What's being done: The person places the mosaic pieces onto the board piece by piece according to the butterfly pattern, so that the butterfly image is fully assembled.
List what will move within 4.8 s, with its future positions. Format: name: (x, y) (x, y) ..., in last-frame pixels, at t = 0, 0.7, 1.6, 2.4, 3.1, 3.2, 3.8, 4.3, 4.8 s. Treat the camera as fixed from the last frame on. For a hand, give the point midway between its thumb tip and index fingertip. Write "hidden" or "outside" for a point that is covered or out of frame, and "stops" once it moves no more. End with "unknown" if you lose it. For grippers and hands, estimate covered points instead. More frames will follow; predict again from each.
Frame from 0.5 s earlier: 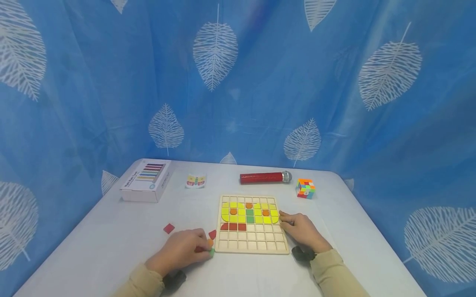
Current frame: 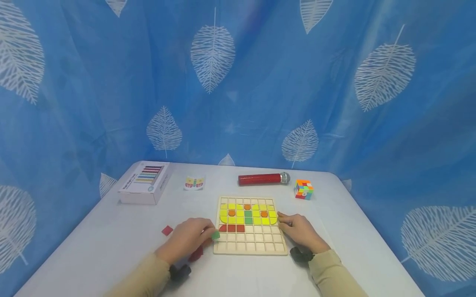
green square tile: (216, 236) (250, 227) stops
red square tile: (167, 230) (167, 230) (167, 230) (168, 229) (169, 228) (171, 226) (177, 228) (195, 225) (229, 221)
left hand: (218, 237) (249, 227) (250, 228) (192, 221) (172, 232) (174, 232) (178, 226) (196, 223) (230, 219)

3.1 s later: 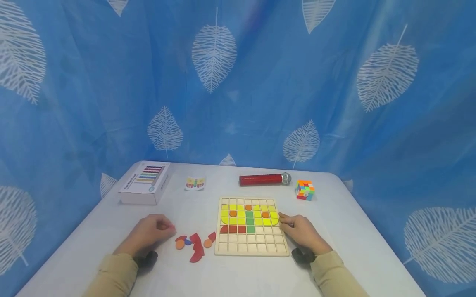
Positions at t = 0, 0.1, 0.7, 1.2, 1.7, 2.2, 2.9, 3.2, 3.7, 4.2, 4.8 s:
red square tile: (170, 229) (172, 227) (178, 228) (197, 225) (230, 222) (255, 226) (260, 229) stops
left hand: (174, 233) (175, 232) (179, 226) (197, 223) (231, 220) (256, 223) (261, 228) (260, 229) (197, 225) (194, 239) (197, 241)

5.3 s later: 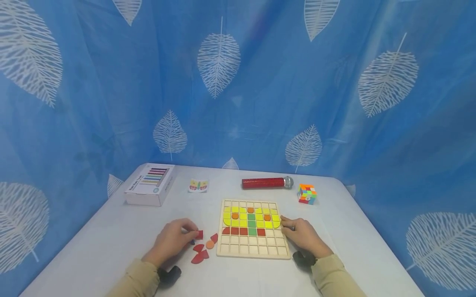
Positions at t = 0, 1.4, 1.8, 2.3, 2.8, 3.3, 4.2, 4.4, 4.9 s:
red square tile: (199, 235) (271, 232) stops
red quarter-circle tile: (199, 247) (199, 247) (199, 247) (199, 247) (202, 247) (202, 244) (252, 229) (273, 232) (280, 234)
left hand: (199, 235) (271, 231) (266, 226) (199, 231) (204, 248) (205, 249) (255, 233) (274, 234) (282, 236)

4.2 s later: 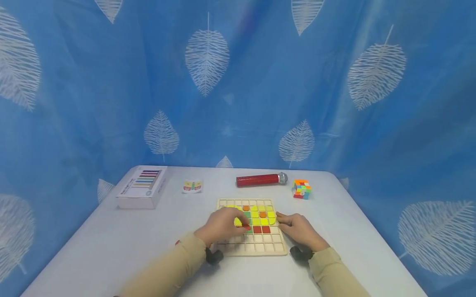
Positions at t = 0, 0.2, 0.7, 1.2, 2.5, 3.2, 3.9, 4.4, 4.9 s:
red quarter-circle tile: (246, 228) (267, 229) (275, 231) stops
red quarter-circle tile: (181, 241) (181, 241) (181, 241) (181, 241) (184, 239) (185, 235) (212, 235) (222, 239) (223, 238)
left hand: (249, 231) (268, 231) (277, 233) (276, 231) (183, 244) (182, 233) (210, 237) (222, 243) (222, 242)

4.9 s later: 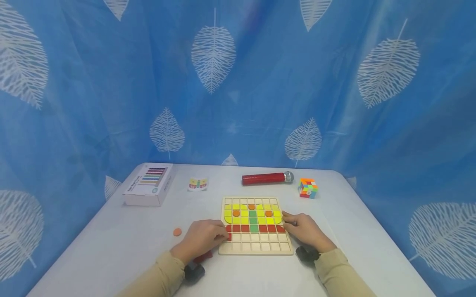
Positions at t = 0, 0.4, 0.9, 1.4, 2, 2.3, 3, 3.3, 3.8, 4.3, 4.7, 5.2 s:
orange round tile: (177, 232) (177, 231) (177, 230) (215, 233) (237, 235) stops
red quarter-circle tile: (216, 236) (216, 236) (216, 236) hidden hidden hidden (216, 235) (215, 235) (214, 232) (242, 236) (247, 237) (246, 235)
left hand: (228, 241) (209, 226) (177, 233) (217, 233) (239, 237) (240, 239) (218, 238) (215, 240) (217, 237) (242, 243) (246, 243) (247, 241)

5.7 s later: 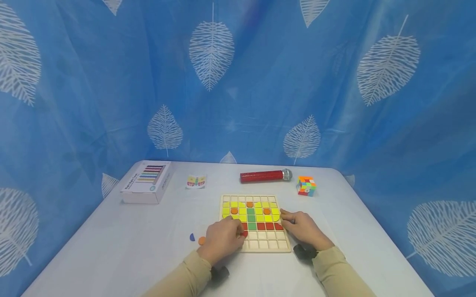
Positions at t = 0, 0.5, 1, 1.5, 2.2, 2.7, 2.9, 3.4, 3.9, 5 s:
blue semicircle tile: (192, 238) (192, 238) (192, 238) (194, 238) (194, 234) (213, 228) (236, 230) (255, 235) stops
left hand: (244, 239) (231, 227) (192, 240) (192, 240) (192, 237) (212, 232) (235, 235) (254, 239) (255, 235) (205, 252)

